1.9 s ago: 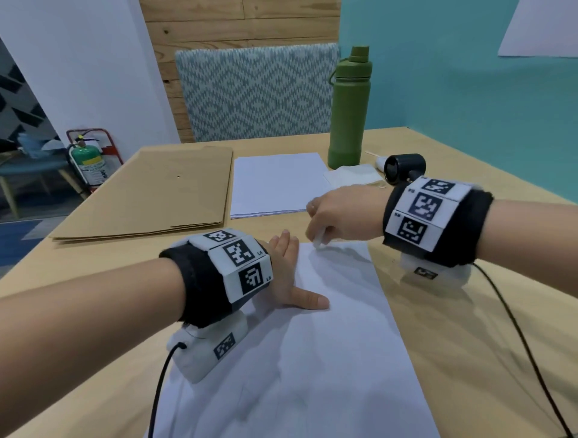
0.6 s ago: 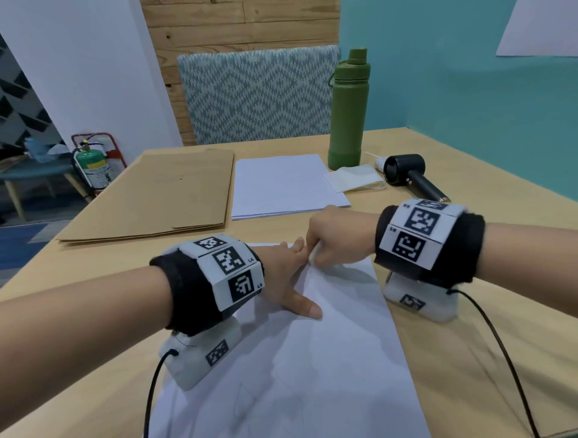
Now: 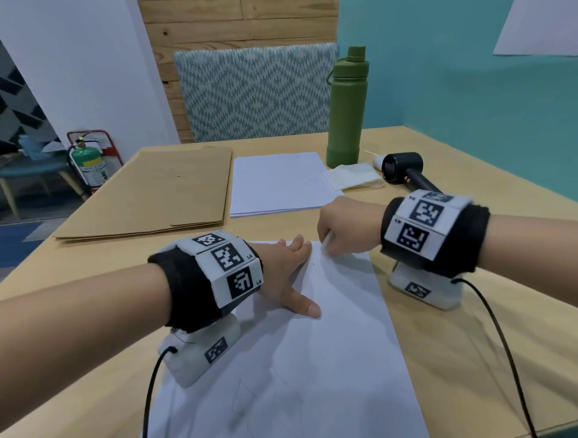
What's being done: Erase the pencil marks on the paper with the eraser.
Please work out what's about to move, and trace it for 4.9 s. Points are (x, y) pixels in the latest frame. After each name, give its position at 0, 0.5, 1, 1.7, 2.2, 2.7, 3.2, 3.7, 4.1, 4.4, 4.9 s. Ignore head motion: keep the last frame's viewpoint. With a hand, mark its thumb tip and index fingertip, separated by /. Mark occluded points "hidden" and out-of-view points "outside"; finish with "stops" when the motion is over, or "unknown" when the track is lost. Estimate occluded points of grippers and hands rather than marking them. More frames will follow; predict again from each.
small white eraser: (325, 244) (327, 239) (324, 246) (325, 250) (330, 261) (335, 267) (330, 241) (328, 249) (332, 259) (333, 233) (323, 240)
left hand: (318, 314)/(310, 240) (324, 269)/(299, 266) (330, 285)/(300, 272) (326, 313)/(309, 251) (326, 315)/(306, 254) (324, 314)/(307, 248) (326, 313)/(306, 249) (324, 315)/(311, 243) (325, 315)/(311, 240) (324, 314)/(310, 242) (319, 307)/(305, 240)
right hand: (330, 240)/(336, 250) (326, 242)/(322, 247) (322, 247)/(317, 254) (325, 256)/(321, 259) (331, 262)/(330, 270) (334, 271)/(334, 277) (328, 243)/(325, 250) (328, 254)/(328, 261) (331, 264)/(328, 268) (333, 235)/(331, 241) (321, 248)/(321, 248)

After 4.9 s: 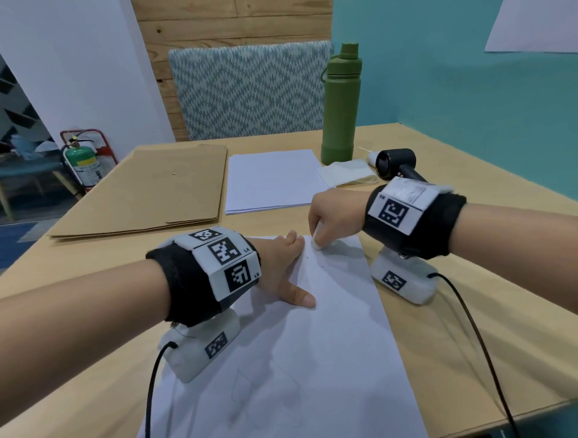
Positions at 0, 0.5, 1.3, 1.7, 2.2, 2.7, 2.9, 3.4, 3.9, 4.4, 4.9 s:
small white eraser: (317, 236) (308, 256) (339, 212) (303, 235) (319, 228) (328, 217) (317, 225) (293, 275) (344, 204) (319, 220) (259, 237)
left hand: (313, 300)/(299, 235) (313, 304)/(308, 240) (298, 301)/(290, 236) (269, 318)/(259, 238) (272, 315)/(254, 238) (271, 313)/(253, 239) (271, 314)/(253, 238) (270, 316)/(252, 238) (271, 316)/(256, 240) (269, 318)/(258, 240) (225, 302)/(217, 240)
right hand: (315, 243)/(315, 243) (309, 259)/(313, 262) (333, 218)/(337, 224) (285, 226)/(294, 246) (308, 215)/(293, 232) (320, 212)/(305, 221) (313, 224)/(291, 242) (276, 260)/(273, 303) (337, 198)/(333, 203) (314, 214)/(303, 223) (255, 241)/(261, 242)

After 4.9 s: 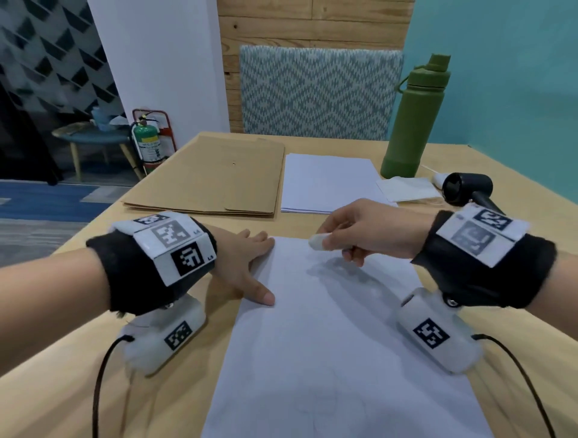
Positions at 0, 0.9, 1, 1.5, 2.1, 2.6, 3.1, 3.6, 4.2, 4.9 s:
small white eraser: (320, 241) (286, 270) (288, 260) (291, 258) (283, 257) (301, 274) (295, 254) (287, 250) (291, 243) (297, 235)
left hand: (276, 299)/(272, 235) (283, 307)/(294, 243) (283, 306)/(287, 241) (282, 307)/(285, 235) (280, 305)/(291, 238) (280, 309)/(285, 237) (279, 310)/(283, 236) (279, 310)/(289, 234) (278, 310)/(285, 234) (280, 309)/(283, 236)
right hand: (315, 244)/(319, 246) (282, 270)/(283, 272) (286, 259)/(287, 261) (290, 258)/(290, 260) (281, 254)/(276, 259) (298, 265)/(301, 270) (294, 250)/(297, 260) (284, 251)/(291, 260) (285, 246)/(287, 249) (290, 241)/(291, 244)

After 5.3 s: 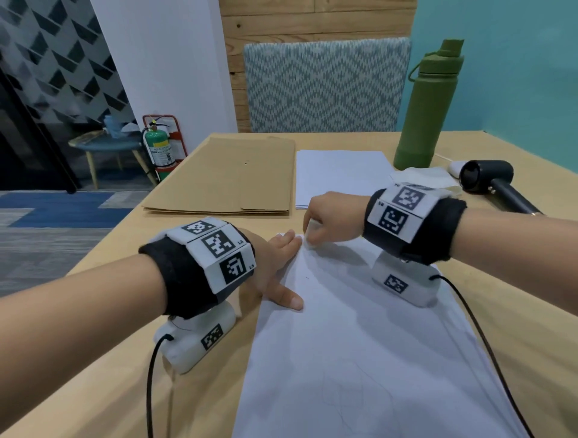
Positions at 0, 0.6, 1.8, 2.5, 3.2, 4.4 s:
small white eraser: (311, 233) (317, 252) (324, 238) (313, 247) (315, 251) hidden
right hand: (307, 236)/(307, 241) (308, 260)/(316, 262) (319, 246)/(321, 249) (306, 257)/(322, 256) (315, 243)/(331, 237) (314, 237)/(326, 234)

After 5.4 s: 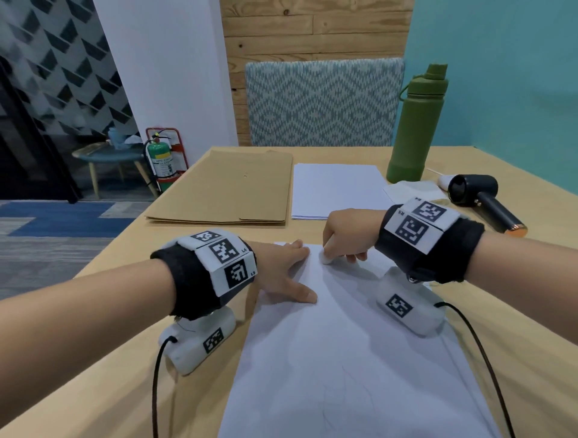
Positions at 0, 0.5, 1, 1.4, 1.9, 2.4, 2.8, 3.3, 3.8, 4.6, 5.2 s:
small white eraser: (324, 257) (322, 268) (318, 250) (317, 251) (314, 263) (312, 277) (318, 267) (315, 258) (321, 283) (328, 262) (332, 288)
left hand: (314, 298)/(304, 250) (313, 304)/(310, 248) (313, 305)/(311, 241) (312, 307)/(313, 241) (311, 305)/(313, 244) (311, 307)/(313, 248) (311, 307)/(310, 243) (311, 306)/(310, 241) (313, 305)/(310, 241) (329, 308)/(313, 250) (327, 311)/(314, 253)
right hand: (325, 257)/(337, 261) (314, 271)/(317, 273) (314, 253)/(317, 257) (312, 257)/(318, 263) (310, 267)/(324, 273) (310, 279)/(326, 281) (318, 266)/(337, 267) (318, 259)/(330, 267) (317, 284)/(340, 285) (323, 265)/(340, 270) (329, 284)/(354, 284)

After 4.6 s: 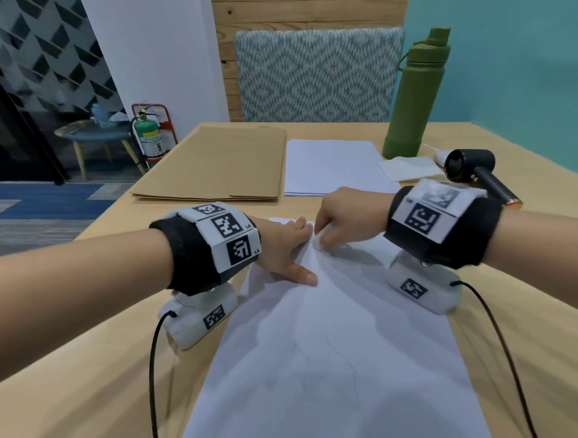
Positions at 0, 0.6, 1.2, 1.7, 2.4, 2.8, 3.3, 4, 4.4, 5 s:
small white eraser: (321, 238) (325, 263) (325, 237) (333, 209) (323, 235) (332, 243) (342, 217) (308, 243) (308, 232) (335, 192)
left hand: (321, 283)/(306, 227) (319, 286)/(307, 230) (316, 278)/(308, 221) (315, 282)/(309, 218) (313, 284)/(307, 217) (313, 283)/(309, 216) (314, 275)/(306, 215) (277, 298)/(292, 220) (279, 297)/(285, 195) (278, 294)/(280, 195)
right hand: (316, 240)/(333, 244) (322, 259)/(347, 259) (327, 235)/(345, 238) (326, 215)/(332, 220) (317, 237)/(330, 249) (322, 244)/(338, 250) (332, 219)/(340, 230) (293, 230)/(303, 247) (299, 224)/(303, 233) (330, 197)/(322, 200)

